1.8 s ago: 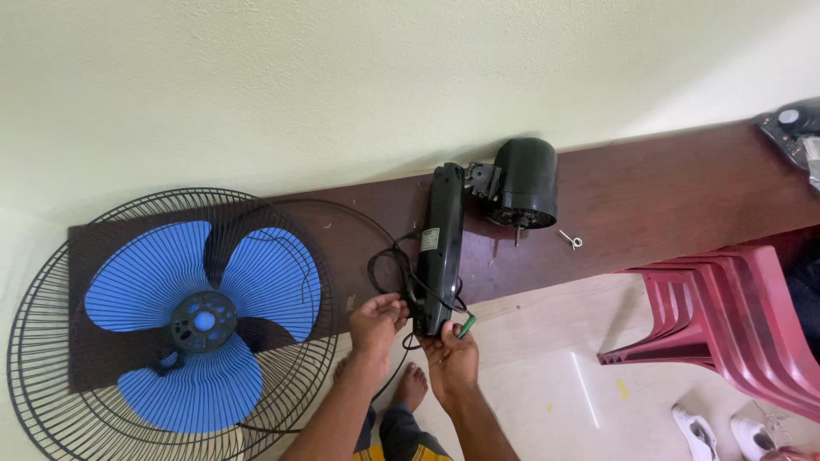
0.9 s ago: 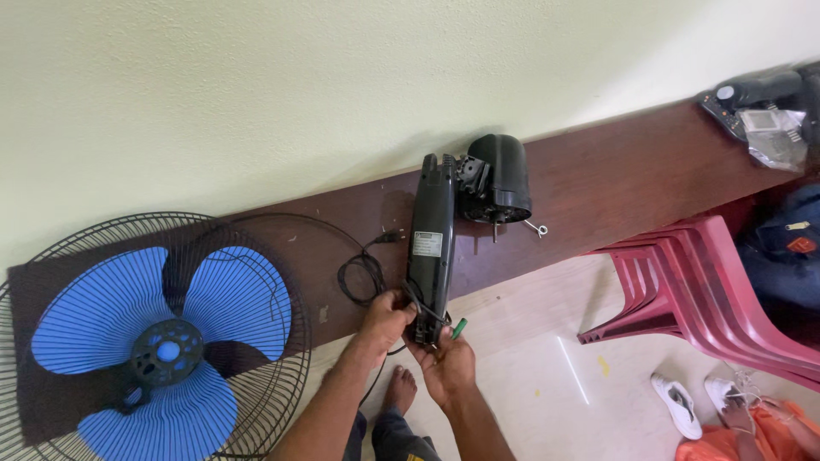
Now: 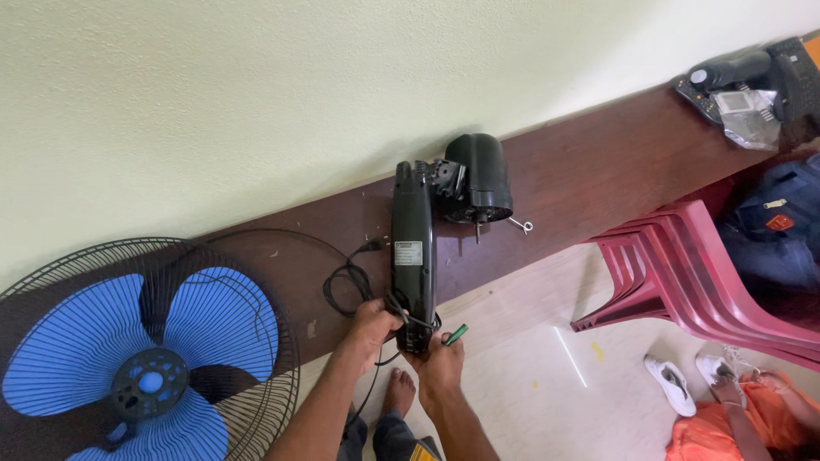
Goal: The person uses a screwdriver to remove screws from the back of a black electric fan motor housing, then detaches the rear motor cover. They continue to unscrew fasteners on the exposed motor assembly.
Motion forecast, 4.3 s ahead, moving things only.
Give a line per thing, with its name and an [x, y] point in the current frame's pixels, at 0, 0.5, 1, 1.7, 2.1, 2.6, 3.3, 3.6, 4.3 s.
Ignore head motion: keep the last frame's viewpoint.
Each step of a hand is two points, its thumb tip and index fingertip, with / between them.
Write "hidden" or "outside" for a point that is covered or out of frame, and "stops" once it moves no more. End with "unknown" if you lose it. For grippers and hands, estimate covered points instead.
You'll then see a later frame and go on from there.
black fan motor with stand and cord: [418, 224] [404, 223] [401, 223] [407, 220] [417, 220] [433, 218] [443, 213] [434, 207] [435, 203]
green-handled screwdriver: [452, 337] [448, 333] [421, 340] [467, 341] [485, 340] [483, 339] [459, 328] [455, 318] [449, 307]
left hand: [402, 322]/[409, 309] [382, 314]/[393, 317] [380, 325]/[395, 331] [403, 316]/[410, 314] [433, 325]/[424, 314] [439, 331]/[416, 311] [428, 321]/[409, 302] [426, 313]/[406, 298] [423, 310]/[406, 298]
right hand: [438, 332]/[435, 334] [425, 328]/[432, 331] [383, 344]/[408, 351] [437, 335]/[454, 340] [457, 329]/[470, 336] [456, 327]/[469, 337] [426, 326]/[438, 333] [423, 317]/[442, 329] [423, 315]/[437, 318]

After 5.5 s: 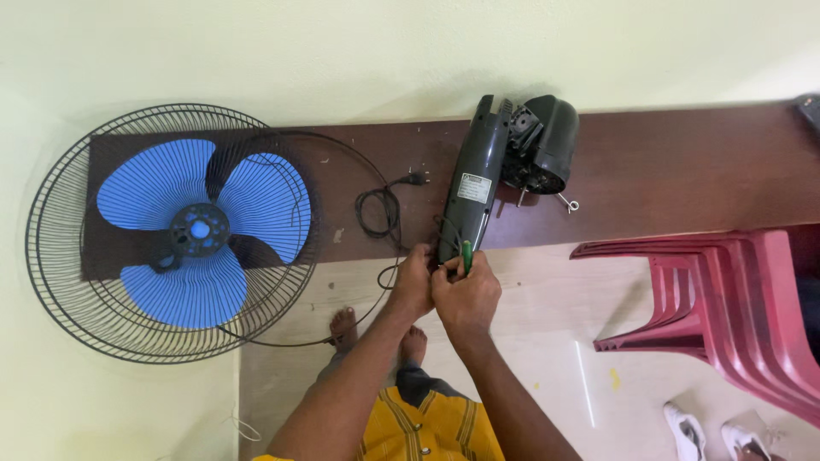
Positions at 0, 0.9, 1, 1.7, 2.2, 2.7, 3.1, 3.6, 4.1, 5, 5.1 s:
left hand: [450, 273]/[437, 251] [454, 272]/[432, 251] [455, 270]/[434, 249] [457, 273]/[431, 250] [460, 270]/[434, 250] [460, 272]/[434, 254] [460, 274]/[434, 253] [463, 272]/[435, 253] [461, 271]/[435, 255] [472, 275]/[435, 251] [472, 275]/[436, 254]
right hand: [442, 268]/[455, 270] [450, 270]/[463, 269] [449, 268]/[464, 270] [453, 271]/[459, 262] [452, 265]/[458, 265] [450, 263]/[464, 271] [450, 267]/[462, 266] [450, 264]/[463, 266] [450, 262]/[462, 267] [469, 252]/[470, 242] [466, 255]/[472, 240]

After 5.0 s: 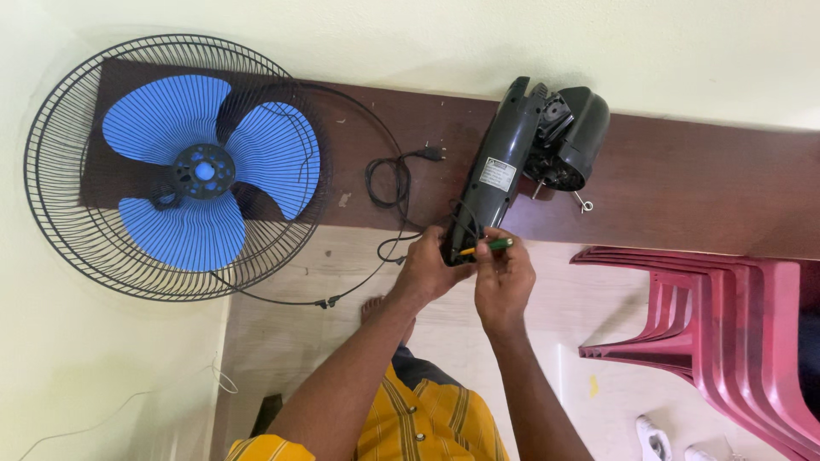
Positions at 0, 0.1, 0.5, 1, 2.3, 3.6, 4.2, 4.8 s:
green-handled screwdriver: [486, 247] [483, 247] [475, 250] [467, 258] [463, 255] [463, 263] [453, 257] [465, 260]
left hand: [480, 269]/[447, 237] [480, 269]/[447, 240] [482, 267]/[449, 238] [476, 264]/[450, 239] [468, 252]/[448, 237] [472, 259]/[447, 235] [467, 246]/[449, 235] [471, 263]/[447, 239]
right hand: [482, 245]/[486, 235] [480, 247]/[489, 233] [473, 253]/[480, 236] [468, 255]/[473, 233] [451, 252]/[464, 263] [458, 263]/[466, 277] [447, 251]/[450, 256] [462, 255]/[472, 267]

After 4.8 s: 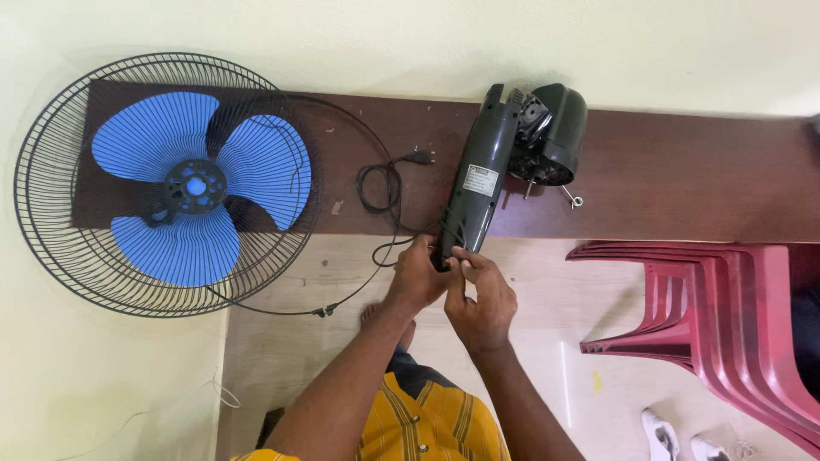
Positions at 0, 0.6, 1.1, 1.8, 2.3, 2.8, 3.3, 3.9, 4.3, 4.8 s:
green-handled screwdriver: [457, 264] [459, 266] [457, 267] [446, 277] [452, 265] [447, 272] [450, 265] [441, 265] [453, 269] [448, 274]
right hand: [454, 259]/[464, 271] [463, 263]/[473, 281] [459, 263]/[466, 282] [436, 274]/[447, 296] [454, 263]/[460, 266] [439, 271]/[449, 279] [447, 266]/[458, 278] [437, 263]/[443, 278] [446, 268]/[455, 277] [444, 275]/[450, 291]

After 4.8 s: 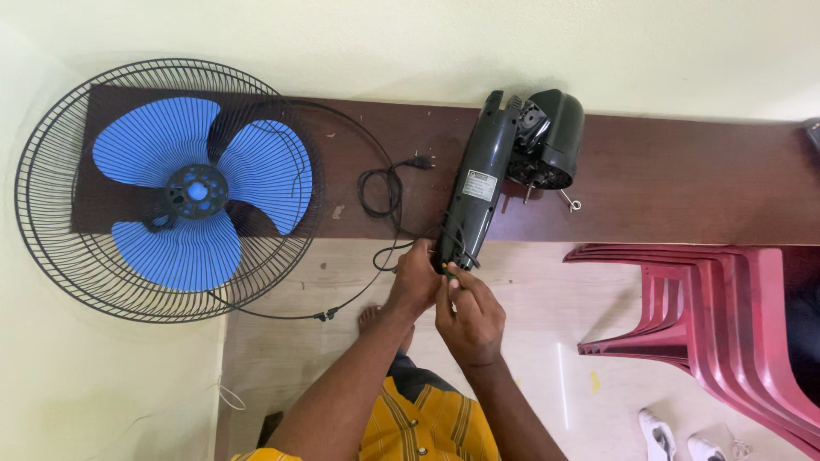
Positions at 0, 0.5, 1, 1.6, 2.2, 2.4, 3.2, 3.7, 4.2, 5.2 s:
right hand: [446, 276]/[452, 293] [443, 273]/[451, 296] [439, 268]/[450, 291] [443, 271]/[448, 272] [437, 267]/[444, 279] [441, 271]/[447, 286] [457, 271]/[462, 262] [457, 272]/[460, 265] [444, 266]/[454, 268] [433, 265]/[450, 281]

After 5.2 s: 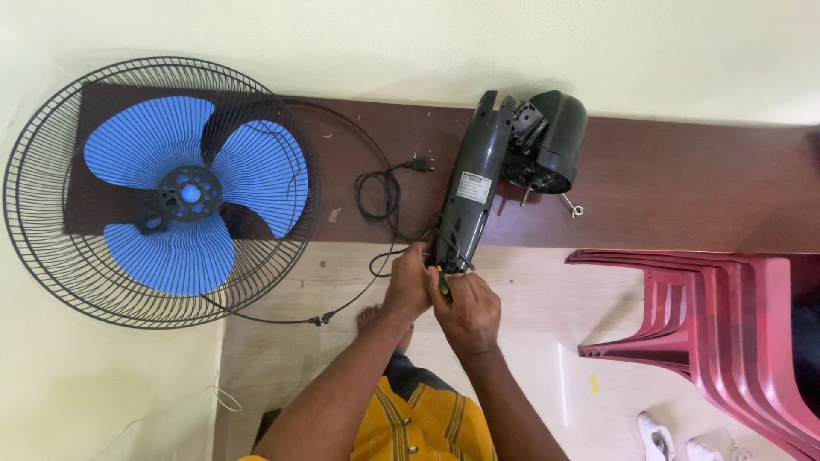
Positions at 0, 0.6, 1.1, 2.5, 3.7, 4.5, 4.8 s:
black fan motor with stand and cord: [486, 158] [481, 158] [454, 154] [432, 196] [458, 146] [476, 159] [477, 167]
green-handled screwdriver: [442, 280] [454, 272] [477, 283] [487, 292] [554, 215] [555, 236] [563, 244]
left hand: [447, 271]/[431, 252] [457, 275]/[432, 256] [433, 248]/[413, 246] [417, 245]/[399, 230] [428, 194]/[410, 134] [437, 200]/[415, 169] [437, 207]/[419, 166]
right hand: [430, 270]/[447, 287] [451, 254]/[466, 288] [504, 273]/[491, 282] [527, 281]/[501, 285] [519, 205]/[561, 202] [550, 190]/[542, 212] [558, 197]/[550, 219]

